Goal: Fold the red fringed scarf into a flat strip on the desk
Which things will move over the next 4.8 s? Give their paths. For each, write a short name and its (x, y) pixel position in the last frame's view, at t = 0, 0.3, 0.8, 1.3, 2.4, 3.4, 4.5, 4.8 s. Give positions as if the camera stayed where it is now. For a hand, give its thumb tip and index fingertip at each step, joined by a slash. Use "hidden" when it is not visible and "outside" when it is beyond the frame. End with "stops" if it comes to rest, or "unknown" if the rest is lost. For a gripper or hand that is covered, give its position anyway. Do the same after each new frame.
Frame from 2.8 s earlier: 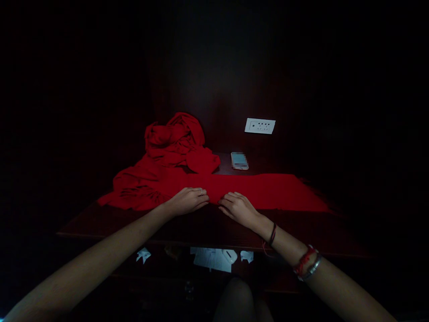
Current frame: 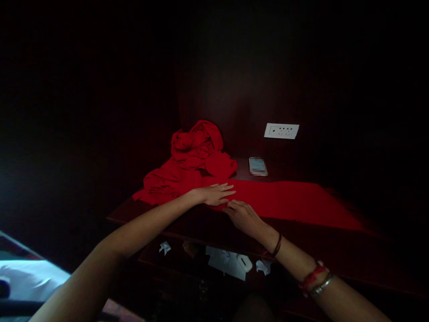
left hand: (226, 201)/(234, 193) (221, 190)/(226, 184) (218, 190)/(228, 185) (217, 204)/(228, 198) (227, 208)/(233, 208) (221, 213)/(231, 219) (248, 214)/(257, 204) (249, 206)/(259, 201)
right hand: (227, 212)/(225, 215) (228, 214)/(224, 215) (227, 214)/(222, 215) (238, 220)/(231, 210) (248, 213)/(246, 212) (255, 219)/(246, 216) (284, 208)/(278, 204) (285, 207)/(278, 203)

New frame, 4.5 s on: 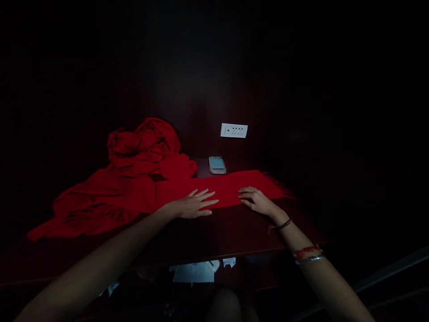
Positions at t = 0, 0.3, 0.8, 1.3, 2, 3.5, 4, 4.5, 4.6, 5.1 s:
left hand: (210, 214)/(218, 202) (211, 206)/(220, 199) (210, 207)/(214, 196) (202, 206)/(212, 204) (205, 205)/(209, 203) (198, 208)/(198, 209) (185, 209)/(188, 212) (181, 208)/(182, 210) (183, 209)/(182, 209) (180, 210)/(178, 212)
right hand: (242, 200)/(236, 198) (242, 199)/(236, 197) (229, 208)/(223, 205) (223, 207)/(219, 205) (219, 207)/(219, 204) (211, 208)/(211, 209) (210, 207)/(211, 209) (203, 210)/(204, 209) (199, 211)/(201, 209) (193, 210)/(196, 213)

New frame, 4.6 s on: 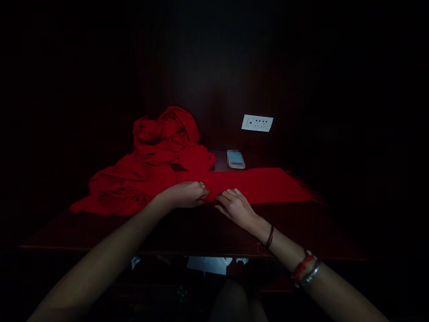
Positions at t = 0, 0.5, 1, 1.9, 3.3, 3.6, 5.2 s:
left hand: (202, 201)/(201, 201) (199, 202)/(197, 204) (195, 199)/(194, 204) (185, 201)/(184, 201) (175, 198)/(178, 196) (170, 181)/(173, 172) unknown
right hand: (218, 205)/(220, 203) (212, 204)/(214, 207) (205, 204)/(207, 204) (201, 204)/(204, 207) (188, 201)/(191, 204) stops

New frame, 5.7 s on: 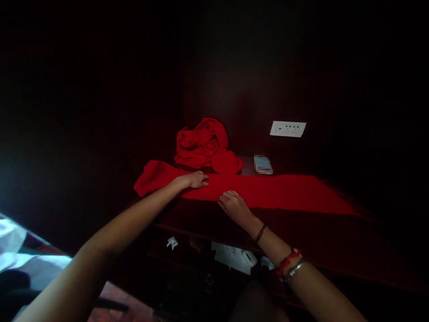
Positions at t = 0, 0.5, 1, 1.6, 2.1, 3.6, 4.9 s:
left hand: (206, 183)/(207, 178) (210, 189)/(219, 184) (208, 187)/(214, 173) (210, 192)/(214, 184) (213, 200)/(219, 192) (229, 204)/(246, 201) (240, 202)/(238, 204)
right hand: (220, 202)/(221, 204) (220, 206)/(221, 208) (222, 206)/(221, 209) (221, 205)/(222, 208) (228, 210)/(225, 204) (260, 210)/(254, 204) (259, 207)/(260, 210)

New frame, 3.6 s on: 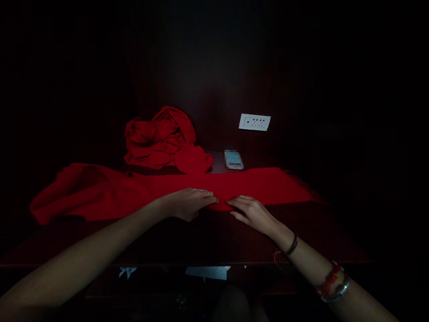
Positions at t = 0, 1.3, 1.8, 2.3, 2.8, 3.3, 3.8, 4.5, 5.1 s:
left hand: (198, 209)/(217, 202) (211, 205)/(208, 207) (211, 208)/(209, 207) (207, 208)/(206, 207) (206, 207)/(205, 206) (202, 209)/(201, 209) (196, 209)/(194, 210) (193, 207)/(191, 209) (189, 210)/(189, 209)
right hand: (232, 211)/(226, 204) (232, 207)/(233, 210) (225, 209)/(223, 208) (220, 209)/(220, 210) (217, 210)/(216, 207) (213, 210)/(213, 209) (209, 209)/(210, 210) (204, 210)/(204, 209) (199, 210)/(201, 209)

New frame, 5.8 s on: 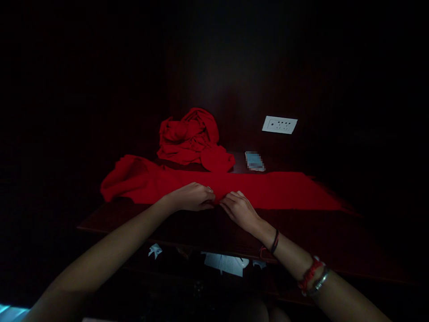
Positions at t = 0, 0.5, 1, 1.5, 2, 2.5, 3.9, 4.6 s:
left hand: (213, 205)/(210, 204) (210, 202)/(208, 204) (207, 202)/(205, 203) (206, 204)/(203, 204) (205, 206)/(202, 204) (197, 202)/(196, 202) stops
right hand: (221, 204)/(222, 207) (220, 205)/(220, 205) (217, 207)/(219, 204) (216, 204)/(217, 205) (213, 203)/(214, 204) (211, 205)/(212, 203) (206, 203)/(206, 201) (206, 202)/(206, 203)

